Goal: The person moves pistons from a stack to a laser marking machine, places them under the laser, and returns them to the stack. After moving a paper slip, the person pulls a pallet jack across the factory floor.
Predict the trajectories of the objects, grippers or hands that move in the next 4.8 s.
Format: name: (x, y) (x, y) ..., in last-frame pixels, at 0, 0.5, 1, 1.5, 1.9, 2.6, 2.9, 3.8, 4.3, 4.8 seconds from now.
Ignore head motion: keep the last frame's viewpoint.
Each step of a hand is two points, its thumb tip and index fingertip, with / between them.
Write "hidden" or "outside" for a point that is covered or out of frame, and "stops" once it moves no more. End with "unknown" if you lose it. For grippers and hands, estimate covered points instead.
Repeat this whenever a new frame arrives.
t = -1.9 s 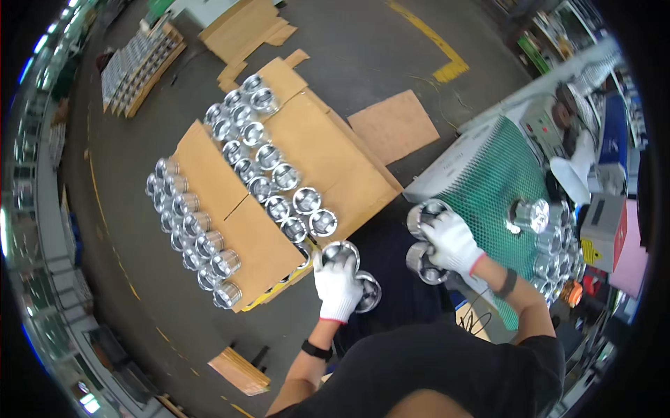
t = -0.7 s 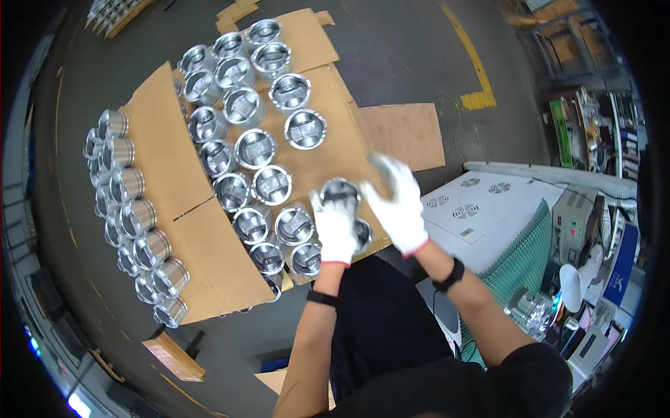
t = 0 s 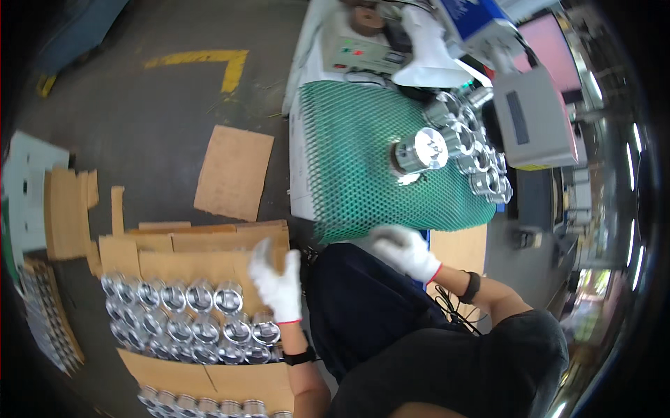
silver piston: (421, 150) (406, 153) (375, 239) (274, 293) (259, 297) stops
left hand: (293, 255)/(265, 242) (410, 161)/(386, 147) (337, 244)/(338, 230) (317, 365)/(314, 360) (334, 361)/(331, 355) (385, 360)/(384, 355) (406, 348)/(405, 341) (425, 308)/(417, 304) (402, 339)/(395, 331) (416, 303)/(406, 295)
right hand: (379, 247)/(375, 235) (418, 171)/(420, 163) (408, 229)/(405, 227) (293, 300)/(296, 289) (267, 295)/(268, 291) (310, 293)/(307, 288) (288, 261)/(284, 255) (362, 396)/(359, 393) (399, 372)/(393, 370) (429, 310)/(425, 306)

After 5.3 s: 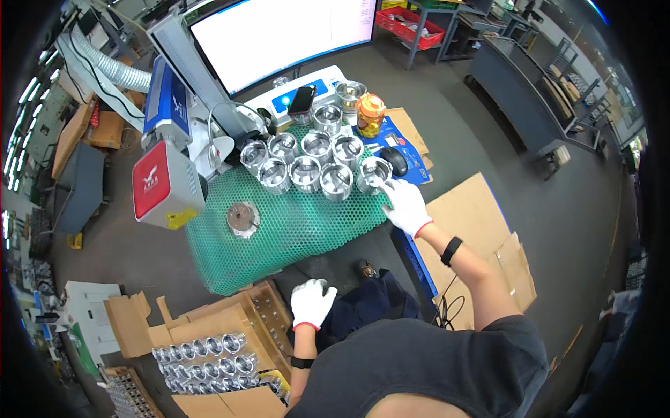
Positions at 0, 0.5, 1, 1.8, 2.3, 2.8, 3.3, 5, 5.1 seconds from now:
silver piston: (374, 175) (378, 199) (215, 322) (247, 224) (234, 216) stops
silver piston: (336, 181) (336, 181) (336, 181) (336, 181) (336, 181) (336, 181) (336, 181) (189, 332) (182, 313)
left hand: (334, 289)/(326, 285) (287, 316)/(280, 314) (226, 319)/(226, 303) (246, 306)/(238, 297) (248, 329)/(241, 323) (237, 327)/(230, 320) (261, 321)/(254, 314) (193, 327)/(196, 313) (176, 326)/(180, 310)
right hand: (386, 208)/(381, 191) (372, 210)/(373, 205) (220, 311)/(215, 307) (241, 225)/(253, 210) (231, 225)/(227, 198) (225, 227)/(226, 208) (292, 294)/(292, 287) (184, 320)/(185, 317) (188, 309)/(193, 307)

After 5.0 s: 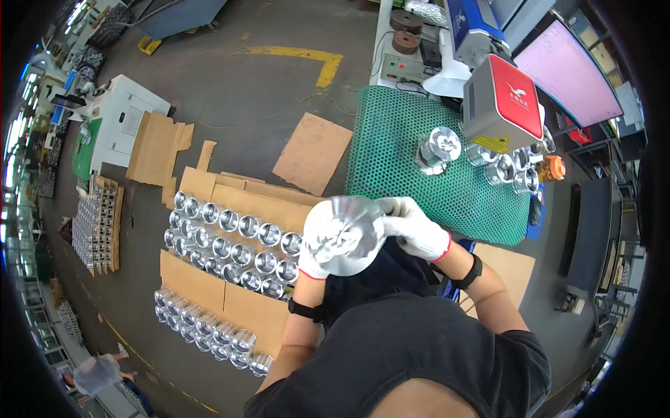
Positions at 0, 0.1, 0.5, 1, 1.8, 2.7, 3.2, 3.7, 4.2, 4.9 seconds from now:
silver piston: (440, 147) (440, 147) (440, 147) (421, 138) (305, 274) (367, 313) (398, 344) (356, 344) (355, 343) (352, 331)
silver piston: (343, 235) (352, 210) (428, 220) (464, 214) (441, 161) (435, 152) stops
left hand: (330, 226)/(340, 211) (315, 215)/(330, 198) (430, 243)/(422, 227) (426, 149)/(416, 135) (297, 263)/(302, 258) (365, 309)/(360, 294) (396, 344)/(386, 323) (353, 344)/(346, 320) (350, 343)/(353, 325) (347, 328)/(341, 309)
right hand: (373, 226)/(357, 217) (373, 211)/(362, 209) (445, 205)/(426, 212) (472, 201)/(476, 194) (435, 144)/(445, 126) (421, 284)/(419, 275) (445, 306)/(444, 297) (406, 310)/(402, 302) (404, 328)/(404, 319) (428, 321)/(427, 314)

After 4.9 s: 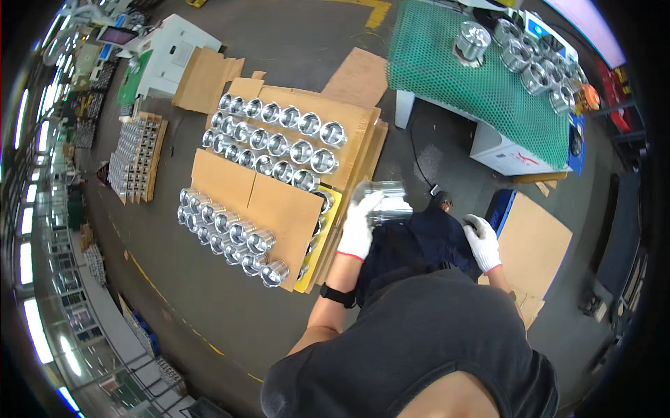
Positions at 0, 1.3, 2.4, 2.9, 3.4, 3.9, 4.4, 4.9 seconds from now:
silver piston: (383, 203) (420, 152) (429, 14) stops
silver piston: (472, 42) (472, 42) (472, 42) (472, 42) (472, 42) (429, 57) (381, 78) (339, 146)
silver piston: hidden (535, 67) hidden (422, 66) (422, 30) (516, 124) (460, 50) (465, 37)
left hand: (378, 196)/(373, 182) (350, 171)/(352, 165) (404, 85)/(403, 81) (372, 89)/(388, 96) (433, 68)/(427, 60) (469, 48)/(463, 41) (383, 71)/(373, 69) (329, 135)/(338, 137)
right hand: (468, 228)/(467, 219) (417, 151)/(418, 151) (531, 92)/(534, 86) (439, 93)/(431, 90) (466, 52)/(433, 68) (521, 116)/(511, 119) (458, 54)/(466, 50) (454, 39)/(465, 27)

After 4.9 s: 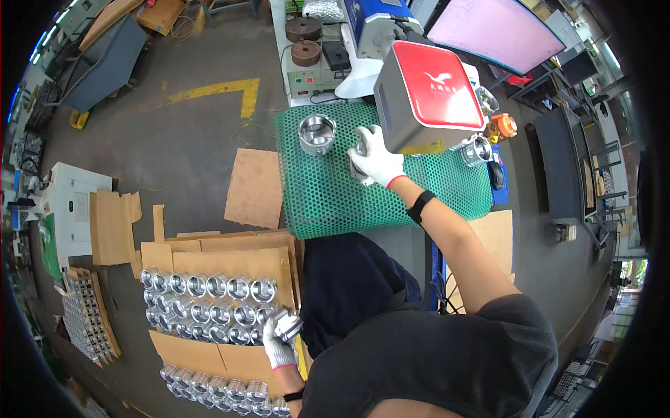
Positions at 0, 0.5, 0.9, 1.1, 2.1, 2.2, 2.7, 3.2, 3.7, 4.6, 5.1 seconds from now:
silver piston: (285, 326) (331, 273) (403, 266) (370, 268) (311, 168) stops
silver piston: (365, 149) (373, 159) (373, 159) (373, 159) (373, 159) (373, 159) (373, 159) (373, 159) (373, 159) (317, 220) (281, 329)
silver piston: (421, 140) (421, 140) (421, 140) (421, 140) hidden hidden hidden (317, 301) (360, 239) (364, 164) (369, 155)
left hand: (270, 316)/(277, 309) (335, 278)/(308, 250) (371, 250)/(369, 227) (331, 259)/(334, 243) (294, 272)/(295, 266) (303, 260)/(303, 254) (331, 244)/(324, 234) (279, 281)/(299, 269) (374, 269)/(363, 246) (328, 227)/(300, 204) (273, 324)/(271, 315)
right hand: (352, 155)/(361, 130) (373, 245)/(365, 244) (409, 232)/(391, 243) (386, 231)/(370, 245) (326, 204)/(313, 187) (358, 235)/(343, 222) (418, 158)/(415, 150) (335, 294)/(319, 285) (390, 223)/(362, 236) (367, 169)/(369, 147) (353, 157)/(359, 133)

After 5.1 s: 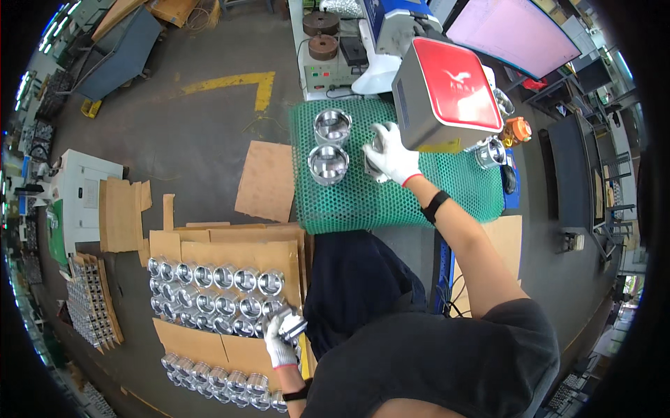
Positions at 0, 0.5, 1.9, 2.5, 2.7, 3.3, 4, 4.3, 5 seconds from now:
silver piston: (286, 324) (329, 279) (352, 194) stops
silver piston: (380, 153) (381, 153) (381, 153) (381, 153) (381, 153) (381, 153) (297, 214) (279, 309) (346, 260)
silver piston: (490, 154) (490, 154) (489, 149) (405, 246) (326, 283) (437, 225) (372, 161) (379, 152) (384, 153)
left hand: (278, 318)/(276, 309) (311, 273)/(320, 262) (326, 236)/(330, 233) (307, 265)/(315, 260) (317, 267)/(323, 251) (415, 198)/(403, 174) (302, 220)/(269, 195) (270, 303)/(258, 296) (367, 270)/(320, 243)
right hand: (364, 154)/(371, 130) (385, 226)/(384, 204) (478, 150)/(486, 143) (410, 252)/(408, 244) (356, 266)/(338, 261) (449, 206)/(434, 213) (367, 168)/(371, 142) (372, 160)/(377, 128) (393, 214)/(385, 211)

